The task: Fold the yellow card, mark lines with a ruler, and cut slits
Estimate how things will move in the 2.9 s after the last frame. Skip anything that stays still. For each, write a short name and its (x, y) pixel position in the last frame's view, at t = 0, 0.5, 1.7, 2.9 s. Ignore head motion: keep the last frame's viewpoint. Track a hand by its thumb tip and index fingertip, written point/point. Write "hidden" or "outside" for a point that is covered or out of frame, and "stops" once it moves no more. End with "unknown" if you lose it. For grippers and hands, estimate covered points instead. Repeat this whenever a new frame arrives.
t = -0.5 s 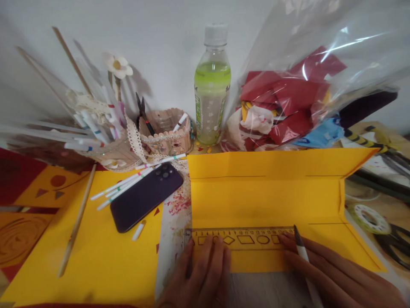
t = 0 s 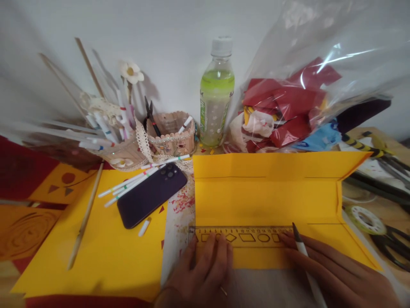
clear stencil ruler: (242, 237) (240, 238) (236, 232) (230, 236)
white marker with black tip: (308, 267) (348, 217) (222, 208) (236, 209)
left hand: (222, 272)/(229, 249) outside/(230, 249) (223, 271)/(229, 244) (223, 279)/(230, 247)
right hand: (316, 269)/(290, 251) (292, 210)/(285, 212) (202, 217)/(206, 220) (216, 218)/(221, 222)

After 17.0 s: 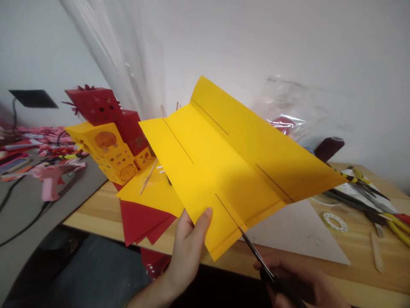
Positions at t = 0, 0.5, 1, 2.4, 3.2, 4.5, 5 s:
folded yellow card with drawn lines: (227, 163) (228, 163) (214, 158) (230, 165) (225, 162) (234, 164) (237, 138)
black-handled scissors: hidden hidden (278, 253) (286, 244) (298, 232) (300, 237) (272, 250)
left hand: (210, 209)/(204, 188) (210, 209)/(203, 188) (202, 205)/(193, 187) (202, 205)/(184, 189) (237, 253)/(230, 220) (240, 242)/(228, 209) (214, 204)/(213, 202)

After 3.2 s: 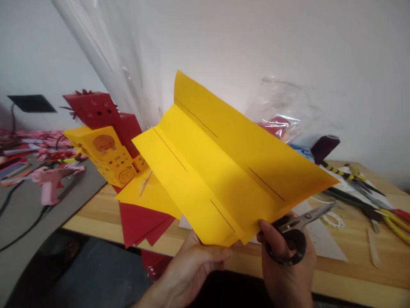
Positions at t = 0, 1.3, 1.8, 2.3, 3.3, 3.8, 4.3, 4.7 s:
folded yellow card with drawn lines: (221, 163) (230, 164) (232, 138) (237, 154) (238, 127) (261, 158) (261, 153) (260, 151)
black-handled scissors: (291, 229) (294, 234) (268, 248) (241, 262) (242, 257) (245, 260) stops
left hand: (234, 251)/(227, 219) (236, 241)/(225, 208) (211, 203)/(210, 202) (219, 206)/(216, 204) (221, 216)/(222, 223) (225, 217)/(227, 226) (224, 218)/(227, 221) (226, 217)/(230, 218)

